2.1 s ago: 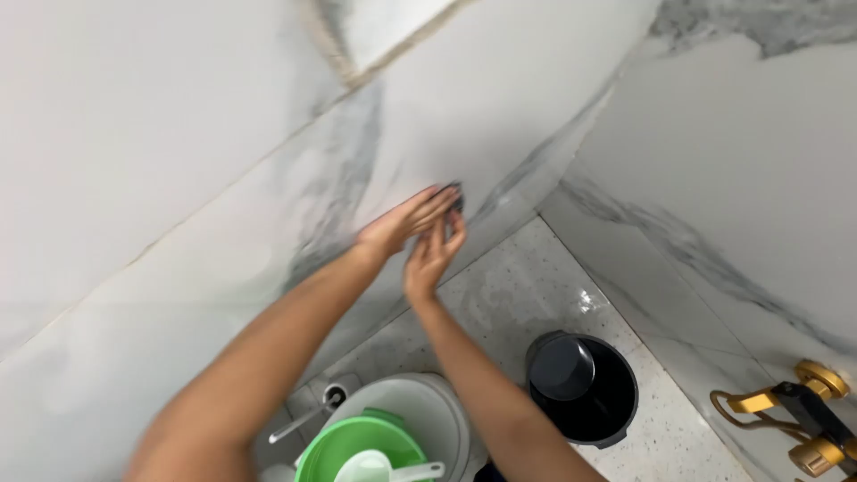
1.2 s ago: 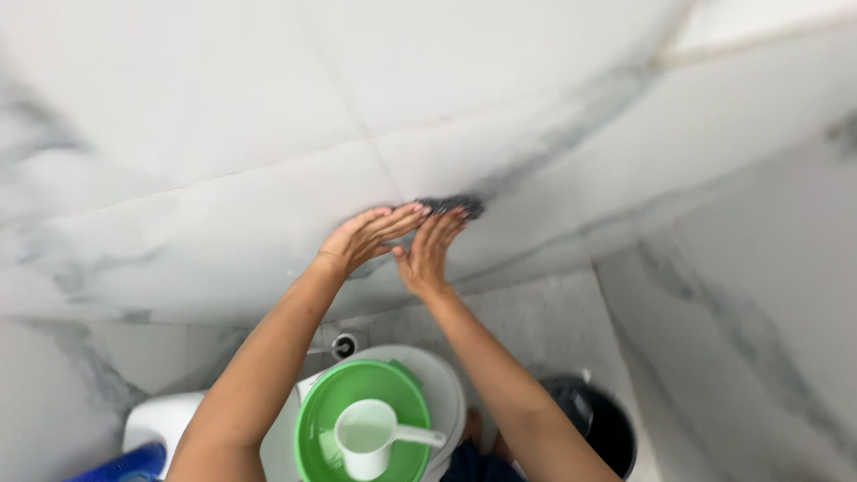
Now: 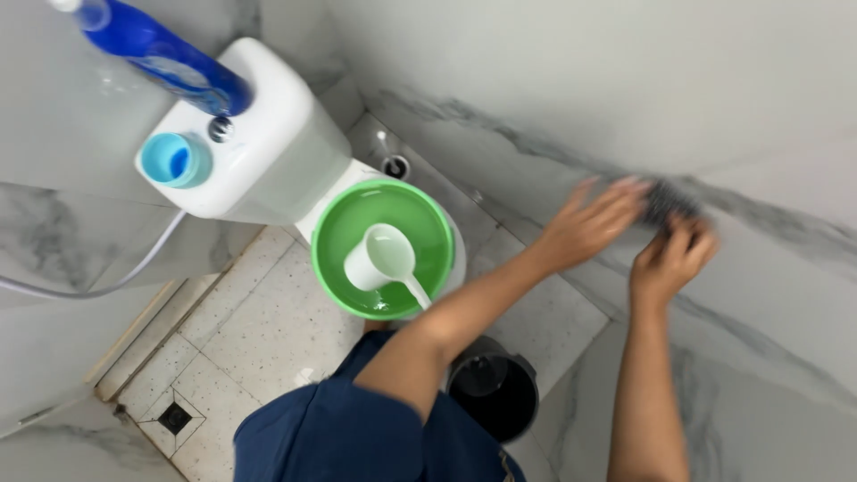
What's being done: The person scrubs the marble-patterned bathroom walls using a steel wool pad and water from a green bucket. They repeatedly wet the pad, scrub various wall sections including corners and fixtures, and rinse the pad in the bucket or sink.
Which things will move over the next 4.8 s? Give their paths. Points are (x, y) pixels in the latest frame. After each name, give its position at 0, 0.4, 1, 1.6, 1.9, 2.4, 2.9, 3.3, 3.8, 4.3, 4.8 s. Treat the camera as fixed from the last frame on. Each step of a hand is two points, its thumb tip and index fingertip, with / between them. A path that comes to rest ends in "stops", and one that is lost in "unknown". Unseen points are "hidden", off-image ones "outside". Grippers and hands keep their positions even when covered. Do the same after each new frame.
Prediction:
dark grey steel wool pad: (668, 206) (508, 273) (497, 146) (460, 252) (449, 274) (498, 10) (467, 242) (406, 294) (487, 244) (531, 308) (404, 274)
white plastic water dipper: (382, 258) (380, 257) (411, 227) (401, 245) (392, 254) (319, 45) (383, 210) (372, 257) (431, 241) (458, 211) (368, 226)
left hand: (613, 221)/(629, 206) (382, 235)/(387, 237) (461, 157)/(463, 169) (381, 236)/(384, 213) (375, 239)/(374, 244) outside (408, 132)/(388, 157) (373, 240)/(365, 233) (418, 217)/(409, 208) (409, 181)/(430, 188) (356, 219)/(345, 199)
right hand: (670, 232)/(677, 221) (516, 273)/(521, 267) (516, 153)/(510, 153) (456, 261)/(458, 243) (444, 288)/(448, 268) (460, 47)/(483, 6) (445, 255)/(461, 243) (394, 292)/(404, 291) (469, 253)/(490, 233) (492, 305)/(527, 289) (399, 274)/(410, 261)

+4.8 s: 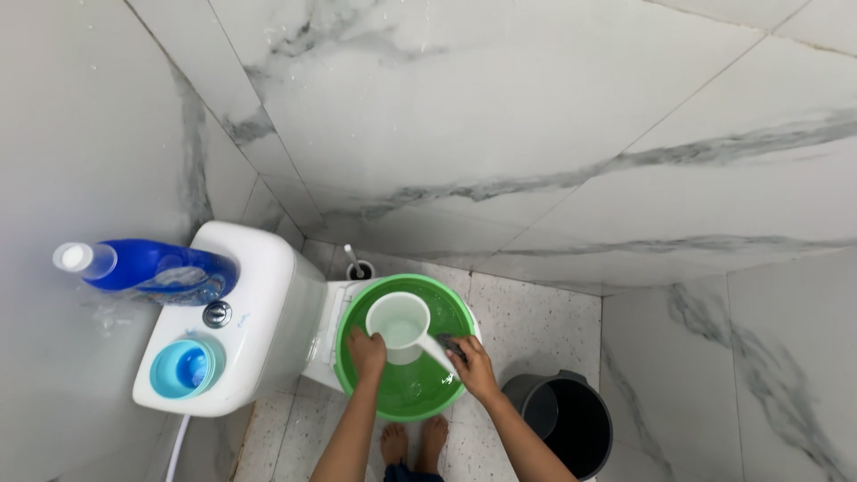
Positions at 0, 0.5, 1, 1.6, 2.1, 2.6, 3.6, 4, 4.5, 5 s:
dark grey steel wool pad: (453, 349) outside (605, 64) (756, 7) (705, 125) (608, 118) (438, 106) outside outside outside
white plastic water dipper: (399, 327) (420, 359) stops
left hand: (379, 329)/(356, 319) outside outside (682, 85)/(779, 30) (668, 177)/(736, 122) unknown
right hand: (448, 351)/(451, 334) outside (562, 113)/(579, 72) (657, 82)/(693, 21) (640, 160)/(672, 117) unknown

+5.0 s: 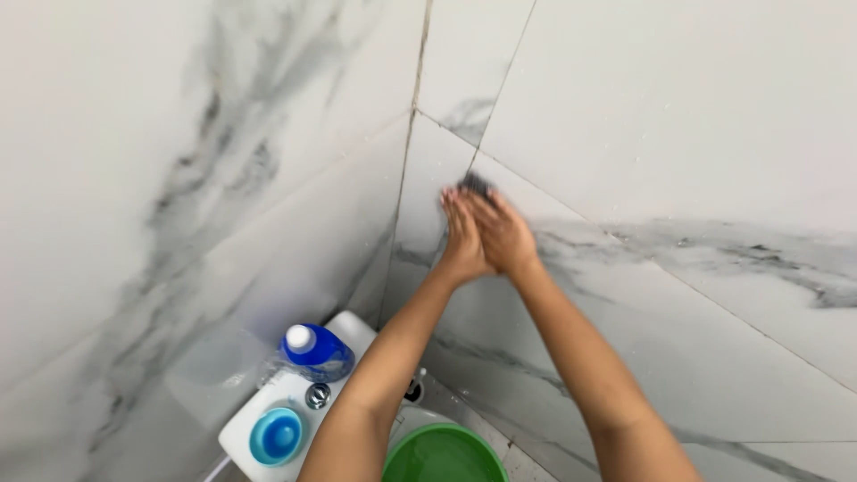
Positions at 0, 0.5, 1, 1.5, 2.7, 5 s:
dark grey steel wool pad: (474, 189) (476, 104) outside (640, 161) outside hidden
left hand: (513, 259)/(456, 189) (529, 199)/(458, 112) outside (653, 273)/(628, 154) (808, 412)/outside unknown
right hand: (475, 232)/(456, 198) (471, 162)/(452, 121) outside (607, 213)/(610, 162) (814, 380)/outside unknown

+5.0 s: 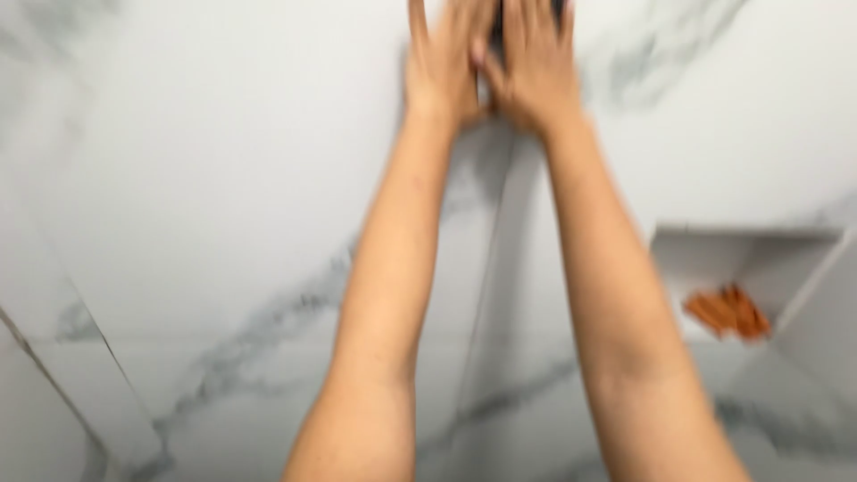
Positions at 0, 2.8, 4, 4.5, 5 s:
dark grey steel wool pad: (520, 13) (410, 211) (251, 188) (200, 308) (152, 263)
left hand: (489, 95)/(481, 12) (395, 297)/(380, 223) (269, 284)/(223, 201) (219, 373)/(173, 304) (54, 162)/outside
right hand: (476, 57)/(509, 11) (387, 271)/(407, 219) (239, 256)/(254, 201) (207, 352)/(191, 306) unknown

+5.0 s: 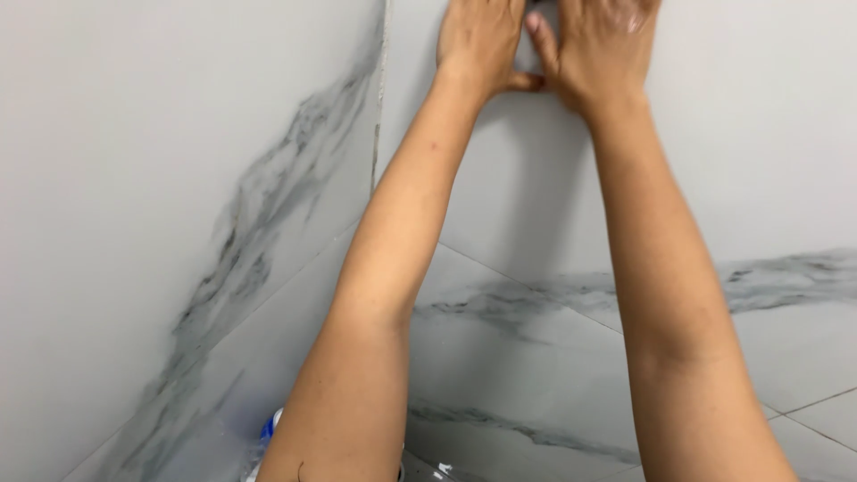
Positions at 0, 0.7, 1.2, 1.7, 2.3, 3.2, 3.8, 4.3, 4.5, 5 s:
dark grey steel wool pad: (526, 208) (512, 116) (556, 320) (683, 394) outside outside outside (549, 405) (537, 382) outside
left hand: (535, 96)/outside (509, 213)/(472, 121) (544, 384)/(541, 311) (633, 450)/(661, 379) outside outside outside (505, 392)/(553, 404) (486, 371)/(534, 374) outside

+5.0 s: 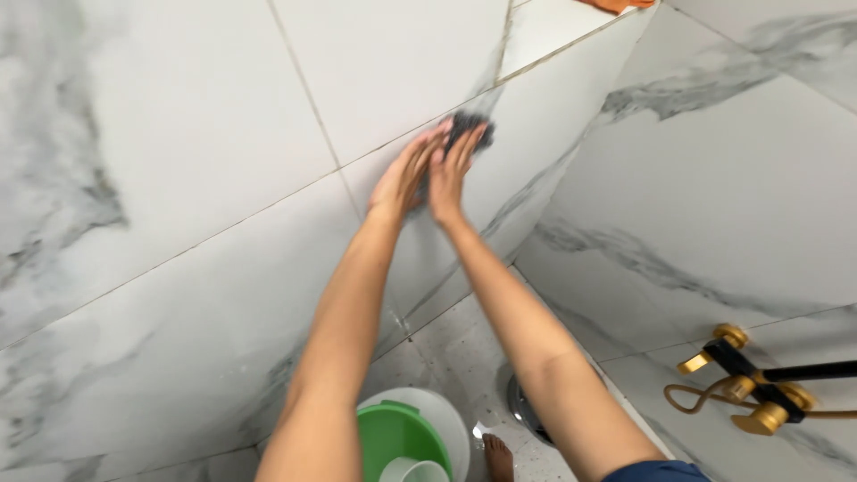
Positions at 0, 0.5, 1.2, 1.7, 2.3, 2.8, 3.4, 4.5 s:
dark grey steel wool pad: (466, 134) outside hidden outside hidden hidden outside outside
left hand: (416, 202)/(441, 141) (440, 37)/outside unknown
right hand: (430, 160)/(467, 132) outside unknown

